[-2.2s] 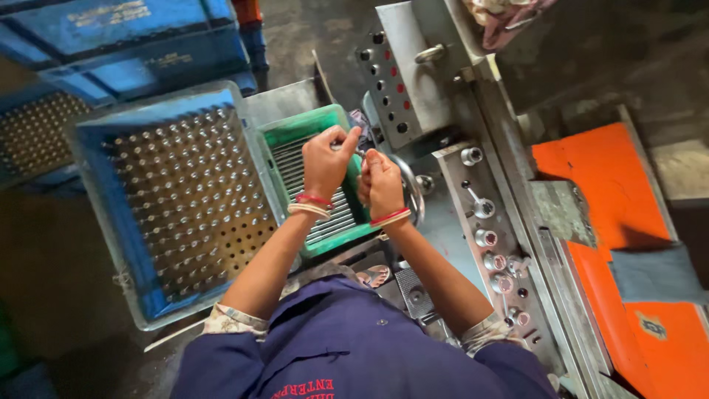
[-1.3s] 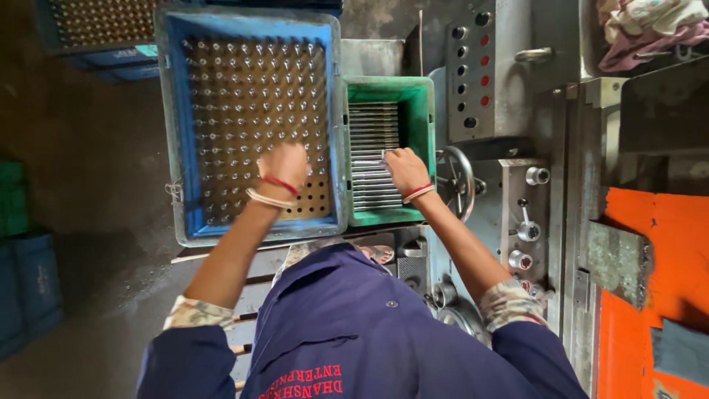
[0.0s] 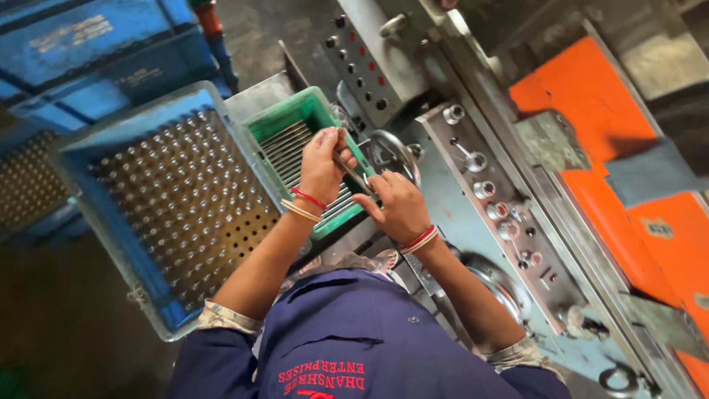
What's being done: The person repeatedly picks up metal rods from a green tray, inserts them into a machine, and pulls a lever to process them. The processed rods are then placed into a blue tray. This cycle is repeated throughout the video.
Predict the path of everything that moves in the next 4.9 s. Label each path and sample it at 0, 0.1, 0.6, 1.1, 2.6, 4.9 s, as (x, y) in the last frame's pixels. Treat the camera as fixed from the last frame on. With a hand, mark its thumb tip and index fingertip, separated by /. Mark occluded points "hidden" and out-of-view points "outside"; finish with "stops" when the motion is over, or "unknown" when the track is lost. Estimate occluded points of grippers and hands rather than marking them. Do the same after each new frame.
steel rod: (353, 174) (365, 165) (377, 172) (389, 179) (331, 165) (340, 177)
ring-shaped metal drive clamp: (331, 144) (339, 139) (357, 160) (373, 157) (325, 139) (337, 147)
small metal hex key: (367, 180) (386, 176) (386, 176) hidden hidden outside
left hand: (334, 126)/(343, 130) (357, 130)/(353, 124) (379, 153)/(374, 172) (403, 147)/(390, 171) (334, 123)/(331, 131) (342, 132)/(347, 131)
right hand: (357, 197)/(370, 186) (371, 195)/(381, 192) (392, 193)/(393, 181) (406, 199)/(408, 227) outside outside

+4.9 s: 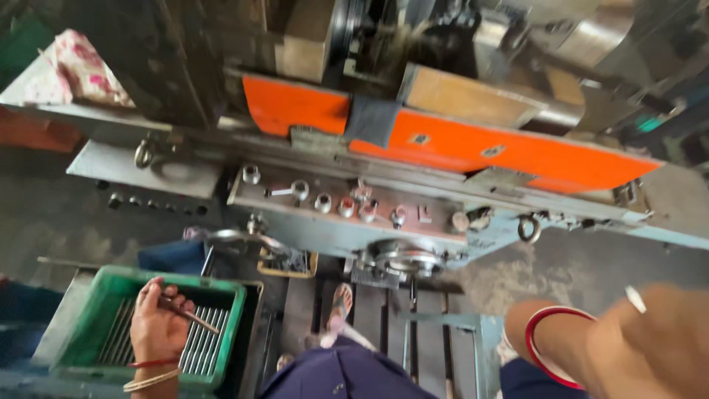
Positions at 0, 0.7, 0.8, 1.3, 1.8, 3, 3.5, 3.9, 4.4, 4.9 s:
steel rod: (191, 316) (373, 62) (387, 76) (410, 82) (410, 81) (408, 80) (414, 72) (421, 68) (407, 62) (406, 49)
steel rod: hidden hidden hidden (407, 41) (410, 47) (408, 48) (401, 63) (402, 61) (403, 59) (405, 56)
ring-shaped metal drive clamp: (162, 299) hidden hidden hidden hidden hidden hidden (403, 47) (389, 47) (384, 43)
ring-shaped metal drive clamp: hidden hidden hidden (382, 40) (382, 40) (381, 42) (381, 49) (382, 51) (382, 54) (374, 54)
long dark machine lever: (587, 75) (582, 74) (581, 73) (581, 84) (587, 90) (589, 91) (579, 84) (587, 87) stops
left hand: (154, 284)/(159, 279) outside (398, 13)/(398, 18) (404, 27)/(409, 32) (400, 31)/(402, 46) (385, 32)/(395, 39) (389, 43)/(396, 41) (407, 41)/(407, 34) (390, 38)/(391, 42) (383, 35)/(383, 35)
right hand: outside (642, 87)/(651, 93) (645, 83)/(649, 104) (654, 94)/(662, 129) (656, 101)/(661, 139) (659, 105)/(663, 143) (637, 106)/(640, 146) (661, 94)/(661, 128) stops

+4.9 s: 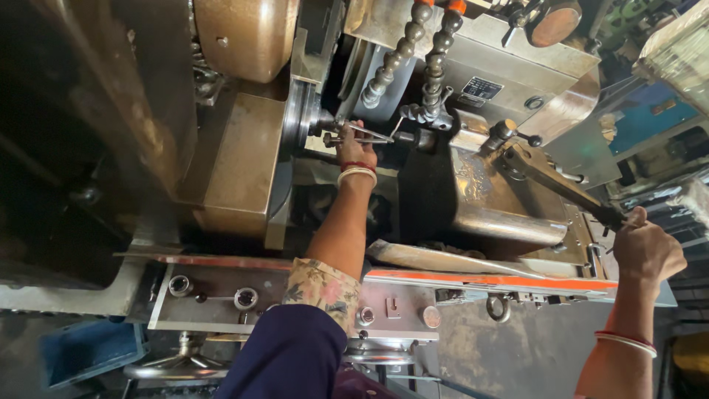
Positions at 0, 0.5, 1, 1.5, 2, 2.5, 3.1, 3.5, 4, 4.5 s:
steel rod: (369, 141) (367, 138) (368, 137) (355, 158) (176, 338) outside outside outside hidden hidden
ring-shaped metal drive clamp: (332, 140) (334, 140) (333, 137) (317, 146) outside outside outside outside outside hidden
long dark machine lever: (566, 190) (558, 194) (566, 192) (515, 219) hidden hidden hidden hidden hidden hidden
left hand: (343, 118)/(344, 115) (343, 114)/(343, 111) (338, 110)/(345, 108) (361, 153)/(354, 155) (3, 397)/outside outside outside outside outside outside
right hand: (643, 208)/(637, 240) (622, 221)/(622, 254) (617, 226)/(650, 218) (266, 345)/(267, 322) (173, 363)/(179, 347) outside outside outside outside outside

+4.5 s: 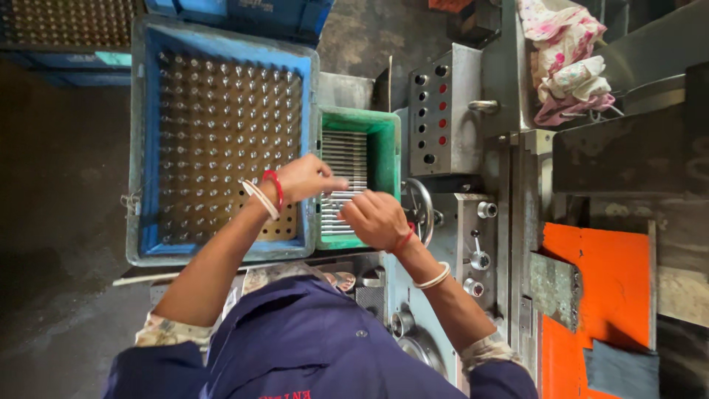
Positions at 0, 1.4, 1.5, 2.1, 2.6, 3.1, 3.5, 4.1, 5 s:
steel rod: hidden (331, 166) (331, 168) (328, 178) (344, 185) hidden hidden hidden hidden
steel rod: hidden hidden hidden hidden hidden (336, 200) (395, 218) (442, 255) (428, 242)
ring-shaped metal drive clamp: hidden (313, 156) (314, 154) (314, 140) (338, 162) (358, 182) (372, 194) (433, 230) (422, 218)
small metal hex key: hidden (346, 164) (344, 169) (342, 187) (343, 183) (354, 204) (419, 240) (426, 244) (435, 248)
left hand: (344, 183)/(325, 192) (339, 144)/(333, 155) (342, 152)/(333, 166) (314, 124)/(320, 146) (291, 191)/(290, 195) (316, 178)/(309, 186) (383, 178)/(384, 187) (456, 239)/(444, 231) (448, 235)/(425, 235)
right hand: (345, 209)/(353, 210) (357, 168)/(348, 186) (347, 179)/(347, 192) (335, 195)/(337, 190) (345, 188)/(339, 180) (349, 218)/(351, 210) (414, 248)/(419, 255) (441, 277)/(440, 274) (430, 262)/(418, 273)

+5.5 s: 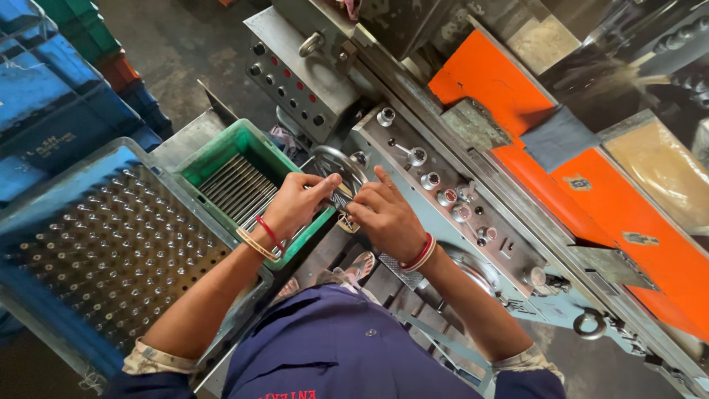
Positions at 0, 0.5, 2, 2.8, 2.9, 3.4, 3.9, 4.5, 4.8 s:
steel rod: hidden hidden (620, 88) (592, 101) (588, 113) (593, 102) (598, 90) (605, 86) (603, 88)
steel rod: (336, 197) (339, 208) (595, 121) (593, 123) (591, 124) (580, 121) (607, 90) (615, 86) (612, 85)
ring-shaped metal drive clamp: hidden hidden (596, 65) (584, 71) (569, 83) (554, 88) (567, 79) stops
ring-shaped metal drive clamp: (311, 186) (321, 189) hidden hidden hidden (578, 90) (590, 70) stops
left hand: (337, 178)/(333, 201) (349, 180)/(341, 200) (622, 59)/(614, 76) (595, 66)/(598, 78) (579, 73)/(598, 81) (582, 83)/(574, 93) (595, 65)/(592, 63) (596, 57)/(599, 60) (597, 54)/(603, 59)
right hand: (351, 217)/(349, 208) (350, 228)/(369, 249) outside outside outside outside outside outside outside

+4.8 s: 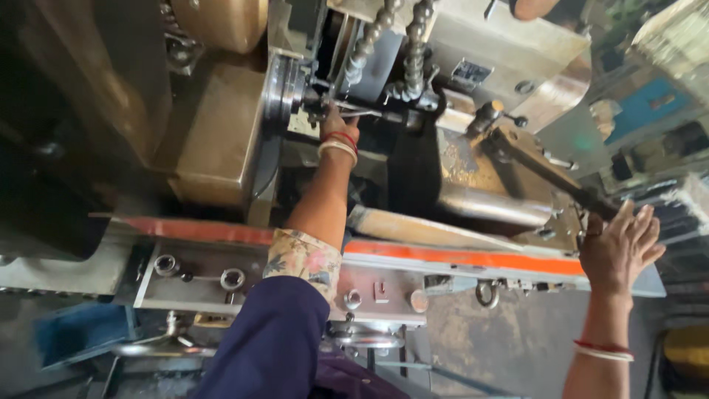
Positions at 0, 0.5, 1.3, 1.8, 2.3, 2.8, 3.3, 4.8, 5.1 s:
steel rod: (352, 114) (334, 137) outside outside outside outside hidden hidden hidden
ring-shaped metal drive clamp: (318, 117) (292, 109) outside outside outside hidden hidden outside outside
long dark machine lever: (552, 175) (484, 194) hidden hidden hidden hidden hidden hidden hidden
left hand: (324, 90)/(334, 88) (328, 122)/(322, 122) outside outside outside outside outside outside outside
right hand: (595, 213)/(635, 199) (255, 317)/(255, 298) outside outside outside outside outside outside outside

